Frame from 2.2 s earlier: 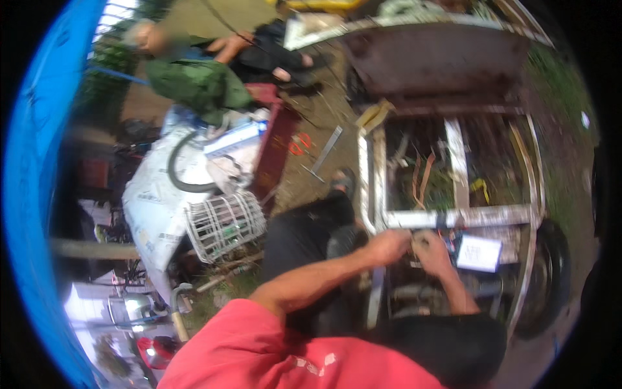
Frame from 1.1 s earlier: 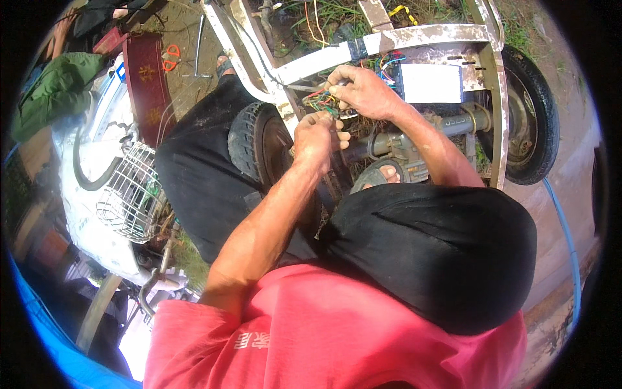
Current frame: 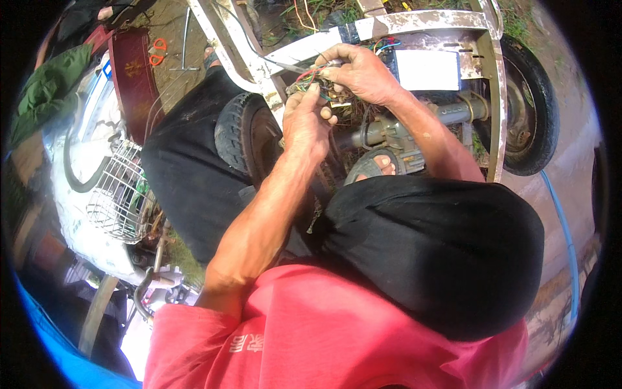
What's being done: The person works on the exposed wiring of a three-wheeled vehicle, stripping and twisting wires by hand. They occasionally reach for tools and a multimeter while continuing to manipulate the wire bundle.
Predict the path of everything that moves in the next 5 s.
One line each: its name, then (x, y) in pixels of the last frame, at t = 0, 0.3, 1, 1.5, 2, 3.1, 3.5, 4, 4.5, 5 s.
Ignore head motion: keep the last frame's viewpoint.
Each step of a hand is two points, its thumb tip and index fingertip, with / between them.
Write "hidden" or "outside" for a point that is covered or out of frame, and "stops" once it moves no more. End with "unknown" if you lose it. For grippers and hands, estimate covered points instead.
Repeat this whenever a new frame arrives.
left hand: (313, 85)/(311, 93) (310, 81)/(308, 92) (307, 80)/(310, 90) (308, 79)/(309, 89) (307, 82)/(312, 84) (310, 67)/(305, 68) (304, 68)/(304, 77) (295, 76)/(291, 75) (302, 70)/(304, 62) (304, 71)/(300, 81)
right hand: (324, 74)/(319, 66) (322, 69)/(318, 63) (320, 74)/(318, 67) (317, 75)/(315, 69) (315, 77)/(311, 68) stops

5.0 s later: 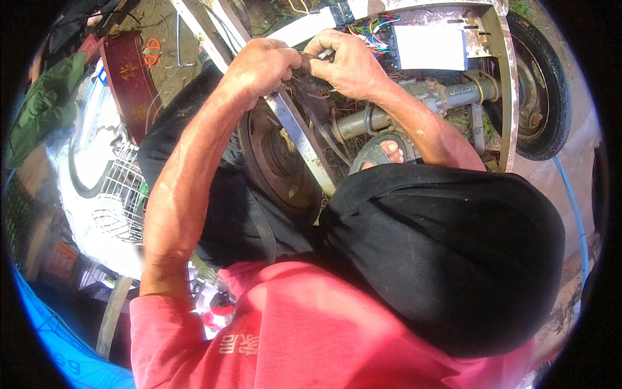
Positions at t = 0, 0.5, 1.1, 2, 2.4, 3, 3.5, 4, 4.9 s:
bundle of multicolored wires: (304, 58) (301, 57) (304, 60) (305, 58) (304, 72) (311, 66) (312, 71) (314, 68) (316, 59)
left hand: (297, 57)/(294, 68) (293, 64)/(297, 52) (299, 61)/(294, 64) (299, 59)/(294, 49) (308, 86)/(309, 81) (316, 79)/(320, 63) (306, 85)/(302, 77) (307, 69)/(306, 68) (305, 73)/(302, 73)
right hand: (305, 64)/(310, 57) (307, 65)/(312, 60) (309, 65)/(311, 58) (310, 65)/(311, 57) (306, 58)/(310, 55) (330, 67)/(315, 57) (323, 58)/(311, 51) (318, 59)/(312, 52) (315, 72)/(327, 64)

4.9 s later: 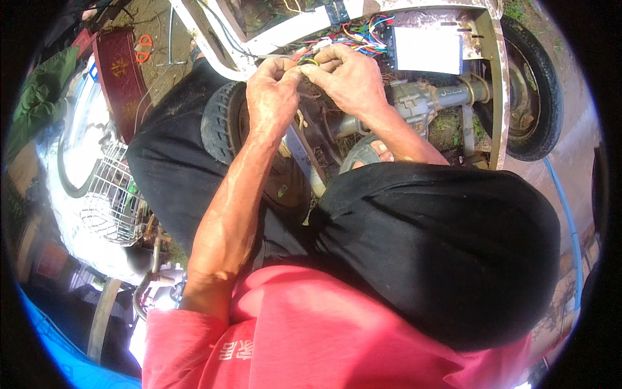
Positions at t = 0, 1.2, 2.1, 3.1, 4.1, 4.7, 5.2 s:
left hand: (298, 70)/(295, 71) (292, 59)/(292, 60) (295, 62)/(292, 60) (296, 62)/(292, 61) (300, 70)/(308, 70) (295, 72)/(293, 67) (287, 70)/(286, 66)
right hand: (308, 69)/(321, 63) (328, 73)/(327, 62) (327, 66)/(330, 57) (313, 54)/(319, 58) (323, 47)/(325, 51) (331, 41)/(331, 46) (333, 37)/(332, 44)

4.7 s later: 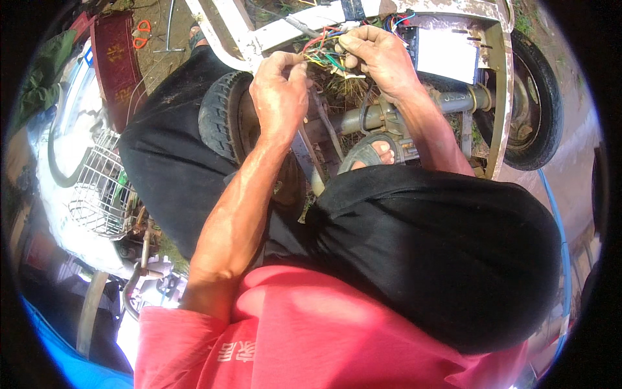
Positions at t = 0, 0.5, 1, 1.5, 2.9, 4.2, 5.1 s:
left hand: (302, 66)/(299, 61) (293, 64)/(292, 60) (279, 56)/(284, 58) (313, 60)/(304, 55) (306, 53)/(306, 50) (307, 50)/(308, 48) (309, 61)/(307, 55)
right hand: (342, 38)/(341, 43) (345, 34)/(343, 41) (345, 34)/(343, 41) (341, 39)/(342, 44) (342, 37)/(341, 42) (329, 64)/(333, 60) (330, 70)/(330, 78)

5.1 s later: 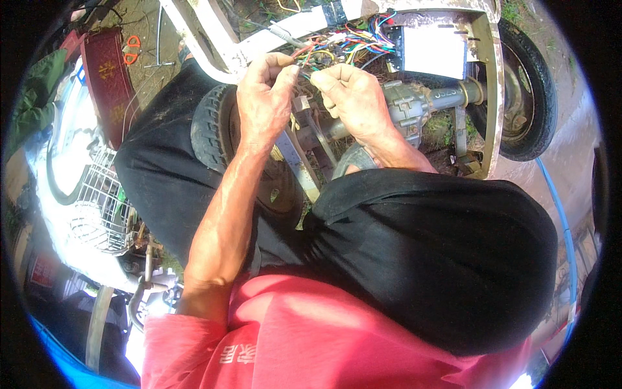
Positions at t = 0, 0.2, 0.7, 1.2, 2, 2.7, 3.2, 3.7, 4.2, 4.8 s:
silver-white controller box: (433, 52) (433, 52) (433, 52) (433, 52) (433, 52) (433, 52) (433, 52) (433, 52) (433, 52) (433, 67)
left hand: (294, 70)/(292, 64) (297, 85)/(294, 76) (307, 84)/(318, 86) (303, 83)/(310, 85) (283, 79)/(300, 78) (284, 78)/(300, 79) (281, 76)/(295, 81) (276, 71)/(295, 76) stops
right hand: (315, 77)/(316, 85) (317, 77)/(315, 84) (316, 84)/(316, 90) (323, 68)/(336, 62) (348, 60)/(342, 67) (319, 70)/(314, 74) (324, 71)/(325, 69) (323, 73)/(327, 66) (322, 77)/(327, 69) (323, 83)/(325, 72)

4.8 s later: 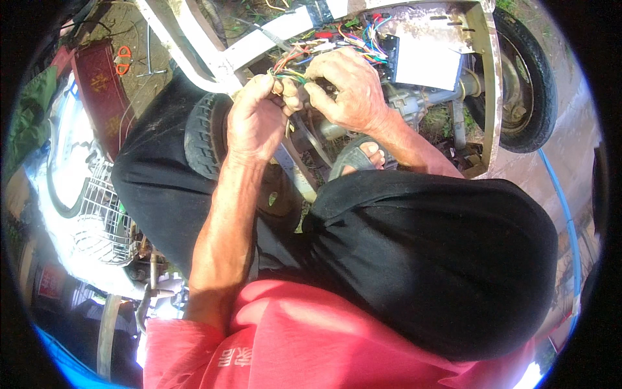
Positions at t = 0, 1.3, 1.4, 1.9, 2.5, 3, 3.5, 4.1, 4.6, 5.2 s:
silver-white controller box: (427, 62) (422, 76) stops
left hand: (262, 78)/(280, 84) (260, 82)/(274, 89) (260, 83)/(275, 90) (252, 82)/(265, 85) (261, 78)/(264, 80) (293, 73)/(278, 64) (277, 73)/(275, 60) (280, 76)/(280, 62) (276, 68)/(274, 60) (275, 64)/(281, 50)
right hand: (313, 86)/(313, 75) (311, 86)/(310, 75) (306, 84)/(310, 74) (309, 65)/(316, 54) (314, 55)/(317, 45) (311, 57)/(315, 46) (310, 56)/(315, 46) (312, 51)/(316, 43) stops

